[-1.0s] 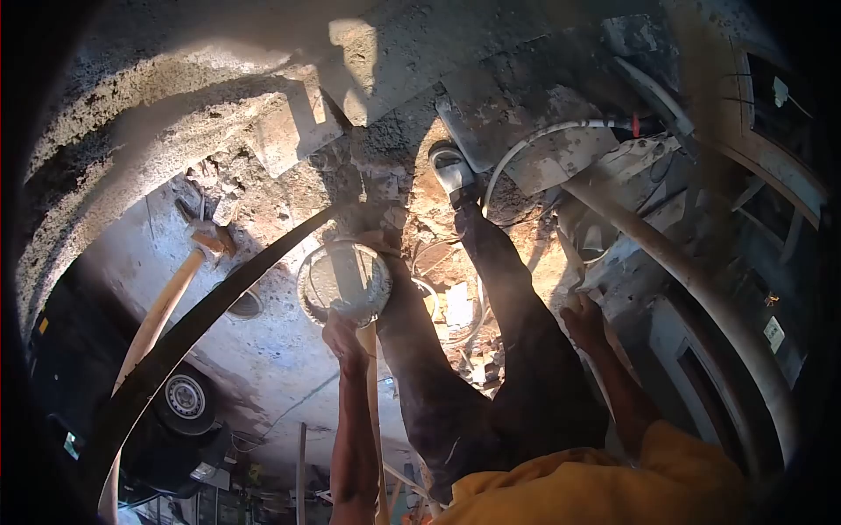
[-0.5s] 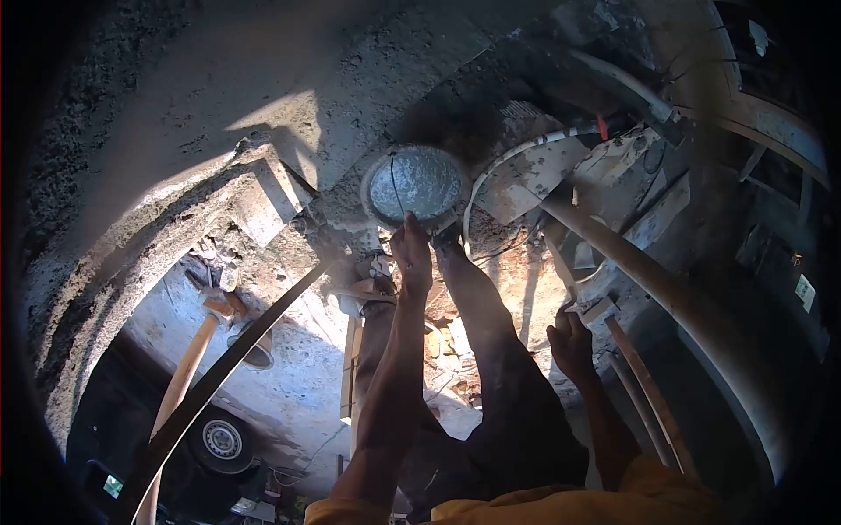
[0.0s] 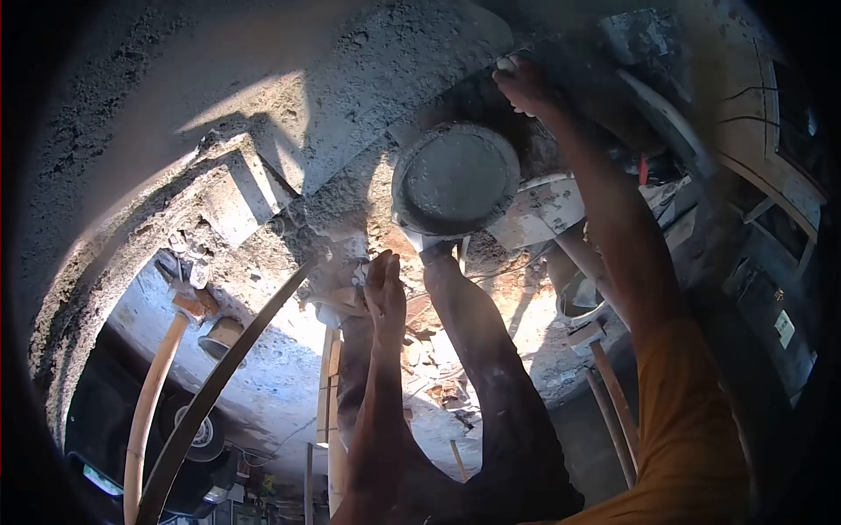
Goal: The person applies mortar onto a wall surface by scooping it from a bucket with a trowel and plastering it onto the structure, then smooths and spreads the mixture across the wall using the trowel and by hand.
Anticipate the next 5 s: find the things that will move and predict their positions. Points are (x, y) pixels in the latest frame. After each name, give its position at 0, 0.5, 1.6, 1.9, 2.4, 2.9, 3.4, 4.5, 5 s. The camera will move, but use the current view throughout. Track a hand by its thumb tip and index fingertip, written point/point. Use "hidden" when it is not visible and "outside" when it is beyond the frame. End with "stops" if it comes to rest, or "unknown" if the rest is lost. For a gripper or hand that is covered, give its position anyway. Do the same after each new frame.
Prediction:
masonry trowel: (497, 50) (376, 67) (325, 221) (322, 183) (520, 3) (489, 18) (488, 37) (462, 226) hidden
left hand: (392, 262)/(398, 259) (377, 409)/(359, 406) (345, 410)/(342, 415) (347, 412)/(344, 416) (350, 407)/(347, 410) (350, 400)/(345, 402) (348, 406)/(342, 408) (342, 417)/(333, 410) outside
right hand: (500, 79)/(506, 74) (411, 91)/(407, 73) (349, 242)/(349, 223) (351, 225)/(355, 213) (526, 25)/(526, 34) (500, 34)/(503, 48) (490, 70)/(492, 84) (470, 266)/(476, 268) outside

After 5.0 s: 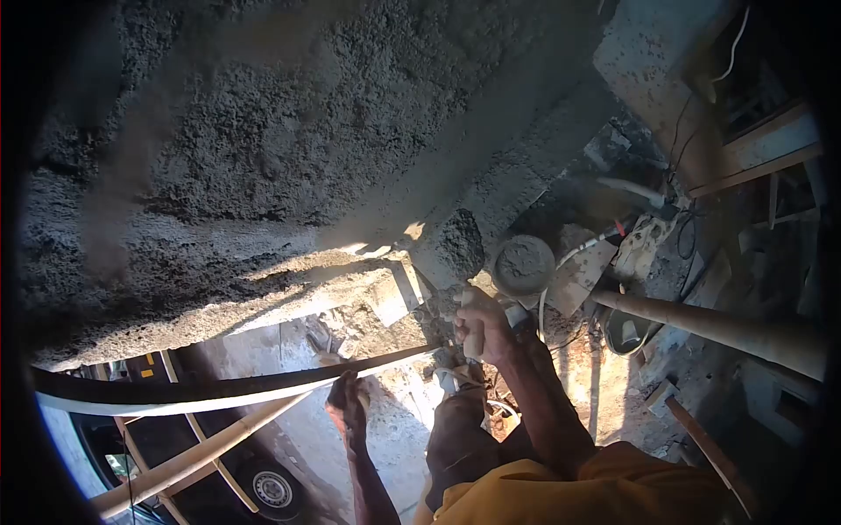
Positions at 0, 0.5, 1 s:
masonry trowel: (461, 260) (637, 244) (294, 250)
right hand: (463, 312)/(460, 299) (593, 275)/(594, 261) (297, 298)/(301, 280)

